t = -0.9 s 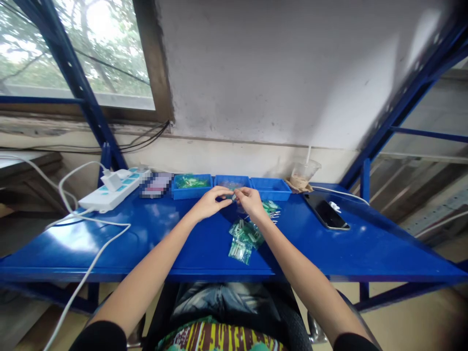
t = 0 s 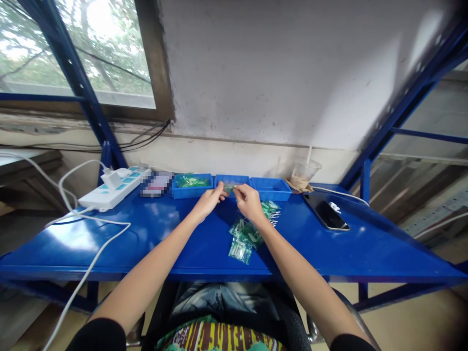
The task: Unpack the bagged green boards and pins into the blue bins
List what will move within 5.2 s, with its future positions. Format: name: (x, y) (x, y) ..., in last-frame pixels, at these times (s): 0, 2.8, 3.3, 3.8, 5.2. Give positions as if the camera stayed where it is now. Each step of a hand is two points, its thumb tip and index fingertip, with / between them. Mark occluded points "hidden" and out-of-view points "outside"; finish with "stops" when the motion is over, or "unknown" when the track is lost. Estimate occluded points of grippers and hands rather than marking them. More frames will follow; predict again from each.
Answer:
small bag of green boards: (230, 189) (228, 202) (227, 201) (236, 200) (229, 199)
left hand: (224, 187)/(229, 197) (223, 201)/(234, 198) stops

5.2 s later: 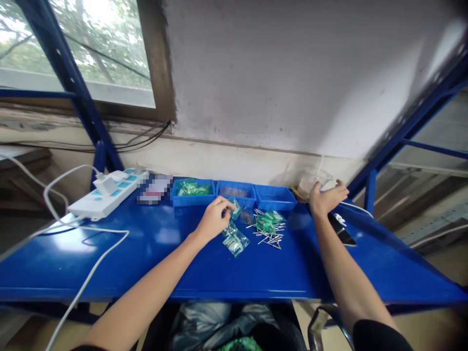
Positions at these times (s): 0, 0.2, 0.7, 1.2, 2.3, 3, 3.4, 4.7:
small bag of green boards: (233, 210) (230, 202) (233, 199) (228, 199) (195, 189) hidden hidden hidden
small bag of green boards: hidden hidden (234, 231) (234, 231) (241, 192) (234, 199) (225, 199) hidden
left hand: (228, 208)/(235, 208) (223, 204)/(229, 192) (227, 206)/(232, 203) (222, 198)/(223, 200) (206, 197)/(202, 192) (225, 202)/(230, 200) (221, 193)/(224, 199) unknown
right hand: (314, 182)/(332, 179) (273, 183)/(273, 179) (236, 197)/(237, 194) (239, 206)/(229, 200) (248, 192)/(245, 195) (239, 194)/(232, 202) (233, 203)/(225, 195) (222, 229)/(221, 211)

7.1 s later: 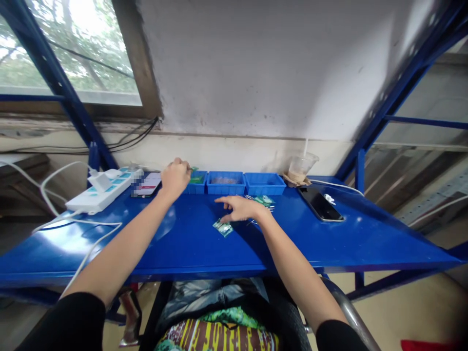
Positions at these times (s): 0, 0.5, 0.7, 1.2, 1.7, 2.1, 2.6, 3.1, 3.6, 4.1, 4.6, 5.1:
small bag of green boards: (223, 227) (221, 197) (219, 193) (215, 184) (210, 184) (214, 181) (207, 186) (194, 179) (190, 178) hidden hidden hidden
left hand: (189, 170)/(189, 170) (209, 182)/(212, 188) (217, 185)/(221, 199) (213, 188)/(216, 183) (208, 179)/(213, 188) (209, 184)/(210, 182) (208, 179)/(212, 188) (196, 175)/(198, 171) (198, 179)/(193, 184) (206, 186)/(206, 184) (215, 191)/(218, 192) (226, 204)/(229, 205)
right hand: (219, 220)/(213, 200) (221, 195)/(220, 192) (224, 191)/(219, 190) (220, 181)/(218, 188) (220, 188)/(213, 182) (220, 185)/(216, 185) (220, 189)/(212, 184) (217, 193)/(215, 190) (211, 200)/(212, 197) (238, 196)/(243, 191) (242, 200)/(242, 196) (241, 198)/(238, 200)

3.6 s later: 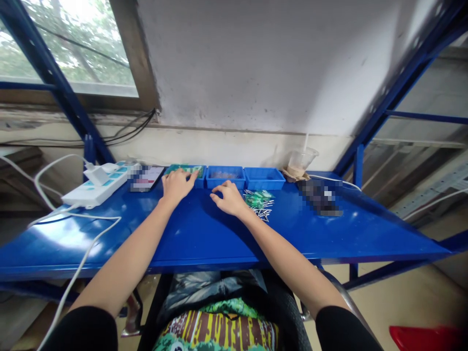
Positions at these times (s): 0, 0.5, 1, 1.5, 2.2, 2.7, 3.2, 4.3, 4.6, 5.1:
small clear bag of pins: hidden hidden hidden hidden (223, 188) (217, 189) (254, 171) (265, 170) stops
small clear bag of pins: hidden hidden hidden hidden hidden hidden (231, 195) (223, 186) (221, 183) (238, 177)
left hand: (198, 174)/(193, 179) (206, 180)/(206, 179) (215, 186)/(218, 187) (226, 199)/(229, 200) (218, 190)/(224, 185) (212, 187)/(213, 194) (224, 196)/(225, 193) (217, 184)/(223, 192) (215, 184)/(218, 184) (225, 197)/(232, 191)
right hand: (211, 195)/(212, 192) (238, 191)/(243, 186) (242, 195)/(242, 191) (241, 193)/(238, 195) (223, 183)/(228, 183) (220, 186)/(219, 188) (255, 169)/(255, 177) (231, 184)/(223, 182) (227, 182)/(222, 181) (262, 166)/(262, 165)

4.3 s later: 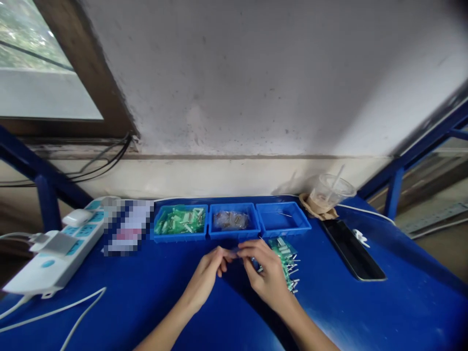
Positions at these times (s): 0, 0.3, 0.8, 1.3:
small clear bag of pins: (233, 253) (231, 249) (254, 235) (273, 222)
left hand: (225, 252)/(234, 259) (224, 255)/(228, 252) (238, 272)/(246, 258) (240, 273)/(246, 263)
right hand: (246, 257)/(236, 257) (241, 257)/(234, 251) (287, 222)/(284, 214) (358, 241)/(359, 236)

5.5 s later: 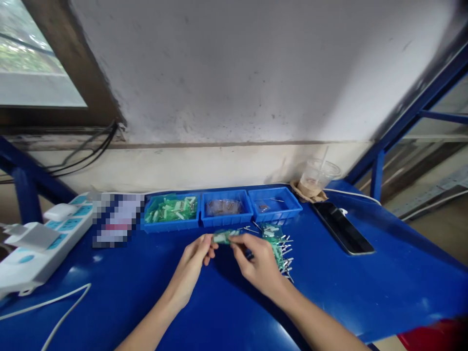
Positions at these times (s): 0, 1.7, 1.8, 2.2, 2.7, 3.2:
small bag of green boards: (224, 237) (225, 244) (222, 239) (222, 257) (230, 230) (184, 211)
right hand: (237, 245)/(228, 241) (230, 248)/(227, 248) (234, 245)/(228, 230) (239, 252)/(227, 256) (240, 236)/(235, 233) (247, 240)/(238, 238)

